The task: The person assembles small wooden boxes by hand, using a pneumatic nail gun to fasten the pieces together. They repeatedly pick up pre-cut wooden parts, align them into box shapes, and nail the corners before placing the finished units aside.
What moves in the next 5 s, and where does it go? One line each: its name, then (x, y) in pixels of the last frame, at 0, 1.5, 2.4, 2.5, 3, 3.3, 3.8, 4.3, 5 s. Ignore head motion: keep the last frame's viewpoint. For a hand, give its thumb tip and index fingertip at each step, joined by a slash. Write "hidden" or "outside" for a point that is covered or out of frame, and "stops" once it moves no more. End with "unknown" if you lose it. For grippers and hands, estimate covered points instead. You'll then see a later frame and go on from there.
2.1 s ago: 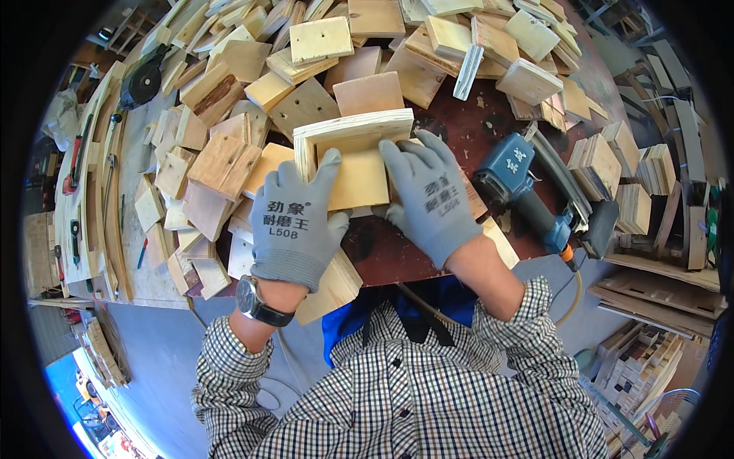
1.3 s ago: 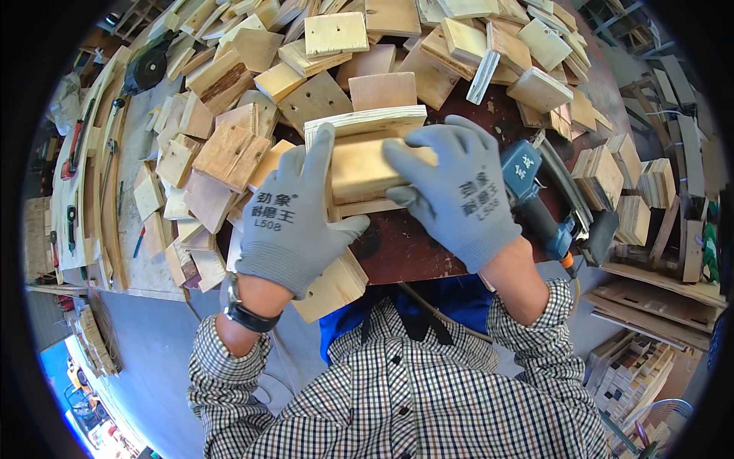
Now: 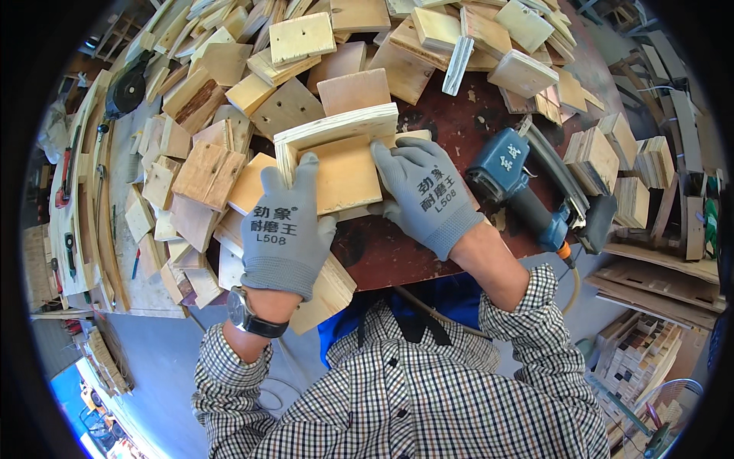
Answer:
smooth yellowish plywood square: (344, 174) (341, 173) (336, 173) (335, 173) (312, 183) hidden hidden hidden hidden
thick tan plywood block with nail holes and a gouge: (523, 73) (523, 73) (515, 76) (512, 75) (365, 166) (360, 170) (347, 171) (338, 168) (338, 165)
left hand: (323, 218)/(308, 161) (335, 217)/(309, 162) (327, 216)/(303, 160) (326, 216)/(302, 161) (343, 218)/(288, 147) (346, 226)/(316, 159) (333, 218)/(299, 159) (328, 214)/(307, 165) (329, 213)/(306, 163)
right hand: (386, 196)/(377, 144) (375, 204)/(382, 142) (530, 76)/(529, 54) (530, 80)/(529, 59) (396, 164)/(409, 138) (379, 174)/(401, 148) (357, 214)/(386, 146) (366, 206)/(382, 147) (439, 239)/(428, 164)

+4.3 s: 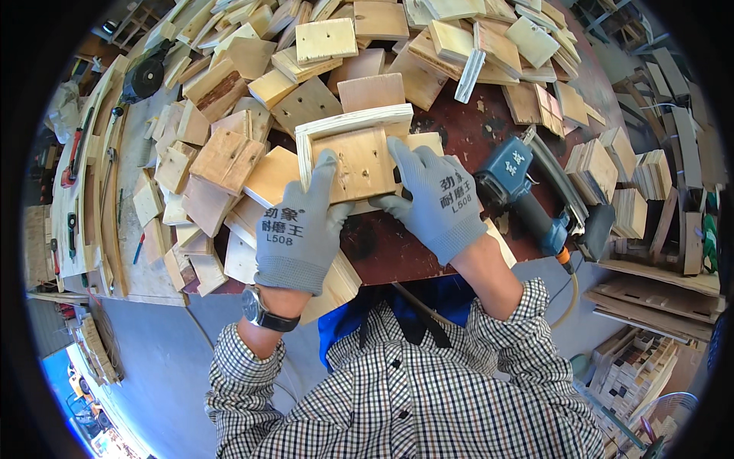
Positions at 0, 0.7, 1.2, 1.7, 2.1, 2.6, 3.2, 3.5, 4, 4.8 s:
thick tan plywood block with nail holes and a gouge: (354, 164) (355, 162) (343, 166) (347, 164) (350, 162) (355, 159) (343, 157) (333, 155) (331, 169) (346, 166)
reddish-brown plywood square: (434, 201) (434, 201) (393, 158) (353, 168) (352, 162) (460, 135) stops
left hand: (343, 206)/(327, 157) (344, 205)/(326, 155) (350, 206)/(311, 145) (340, 214)/(311, 145) (339, 205)/(300, 140) (344, 203)/(320, 149) (338, 195)/(310, 147) (329, 194)/(301, 144) (328, 203)/(301, 157) (336, 203)/(311, 154)
right hand: (380, 202)/(399, 146) (448, 239)/(441, 166) (413, 200)/(400, 112) (361, 204)/(344, 136) (366, 192)/(345, 139) (471, 143)/(457, 112) (461, 184)/(455, 149) (397, 262)/(402, 230) (374, 233)/(393, 182) (492, 101)/(508, 90)

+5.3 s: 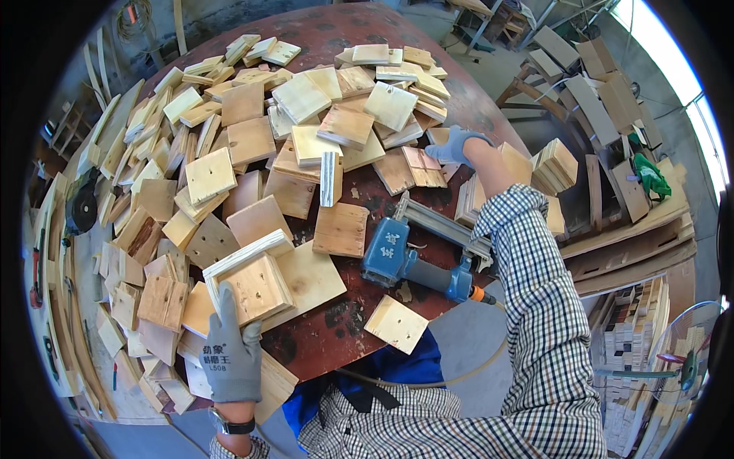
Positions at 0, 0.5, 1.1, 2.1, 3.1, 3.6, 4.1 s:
thick tan plywood block with nail holes and a gouge: (256, 290) (255, 292) (254, 296) (257, 298) (193, 320) (176, 313) (258, 307)
small beige plywood square: hidden hidden (428, 110) (335, 255) (252, 292) (248, 291) (253, 277)
small light brown plywood block: (442, 140) (453, 151) stops
left hand: (254, 323)/(222, 287) (259, 324)/(223, 290) (259, 327)/(222, 294) (256, 338)/(219, 304) (209, 347)/(176, 324) (191, 350)/(162, 324) (268, 347)/(229, 311)
right hand: (429, 148)/(452, 135) (431, 109)/(439, 98) (407, 92)/(436, 91) (370, 294)/(350, 228) (309, 298)/(303, 251) (298, 309)/(273, 285) (477, 117)/(488, 118)

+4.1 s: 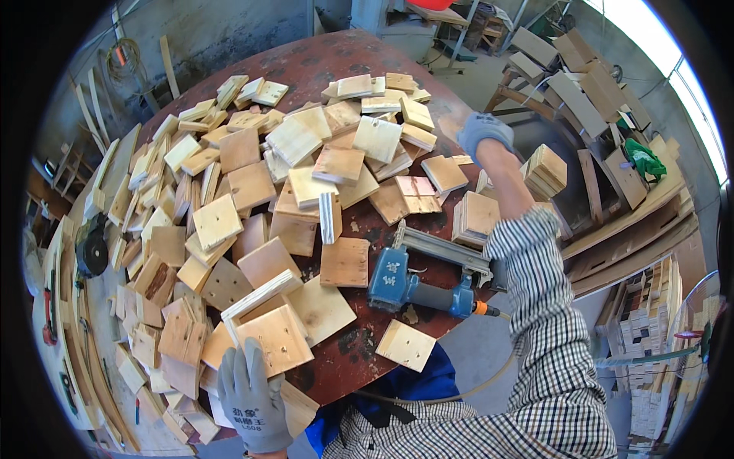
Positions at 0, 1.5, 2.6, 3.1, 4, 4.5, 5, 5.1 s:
thick tan plywood block with nail holes and a gouge: (275, 341) (288, 362) (291, 351) (228, 349) (192, 345) stops
orange-streaked plywood square: hidden hidden (425, 102) (327, 304) (272, 325) stops
left hand: (287, 376)/(248, 346) (286, 389)/(270, 366) (292, 383)/(264, 358) (244, 386)/(207, 360) (277, 373)/(259, 350) (280, 363)/(267, 345) (276, 361)/(265, 332) (276, 361)/(264, 331)
right hand: (463, 137)/(474, 136) (360, 95)/(354, 82) (402, 95)/(416, 104) (344, 343)/(340, 244) (300, 351)/(286, 315) (308, 344)/(290, 308) stops

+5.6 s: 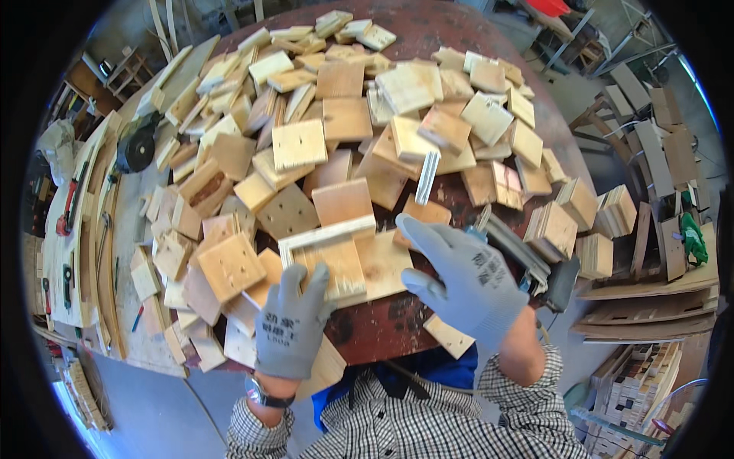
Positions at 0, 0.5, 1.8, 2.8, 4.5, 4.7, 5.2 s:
orange-streaked plywood square: (331, 271) (337, 275) (341, 282) (337, 282) (348, 276) (346, 277) (357, 273)
pale yellow plywood square with two holes: (299, 145) (299, 145) (299, 145) (299, 145) (299, 145) (299, 145) (278, 137)
large whitish plywood block: (409, 86) (409, 86) (409, 86) (435, 96) hidden hidden hidden
pinkish plywood block: hidden (260, 113) (260, 113) (260, 113) (260, 113) (265, 113) (288, 114)
left hand: (324, 307)/(321, 269) (332, 319)/(325, 282) (305, 323)/(316, 294) (326, 319)/(327, 296) (339, 316)/(338, 283) (337, 318)/(339, 284) (344, 315)/(346, 284)
right hand: (412, 270)/(411, 216) (403, 54)/(400, 50) (420, 55)/(415, 44) (433, 83)/(430, 74) (257, 112)/(261, 101) (264, 139)/(267, 127) (308, 109)/(307, 104)

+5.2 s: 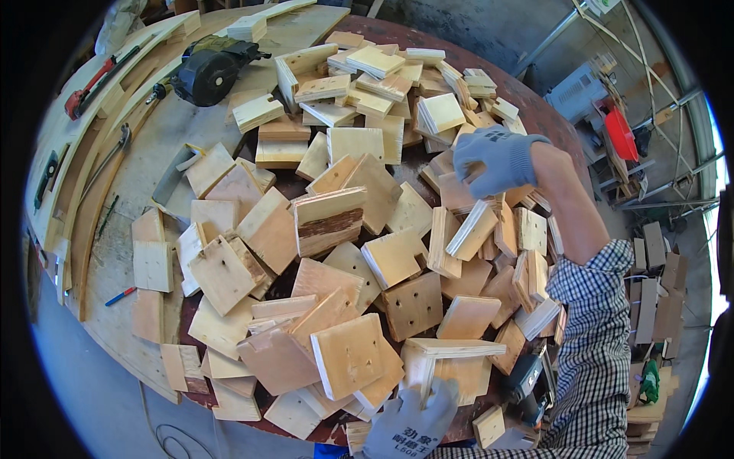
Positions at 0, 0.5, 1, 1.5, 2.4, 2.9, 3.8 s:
orange-streaked plywood square: (460, 380) (456, 378) (457, 378) (458, 379) (454, 376) (446, 371) hidden
pale cream plywood square: hidden hidden hidden hidden (441, 209) (553, 298) (440, 373)
left hand: (433, 411)/(447, 386) (432, 410)/(444, 387) (432, 409)/(444, 386) (433, 410)/(446, 386) (429, 407)/(446, 381) (420, 402)/(437, 378) (413, 408)/(422, 376)
right hand: (475, 192)/(468, 180) (481, 192)/(488, 179) (449, 186)/(461, 163) (426, 191)/(413, 170) (450, 220)/(447, 184) (572, 294)/(573, 256) (434, 411)/(470, 361)

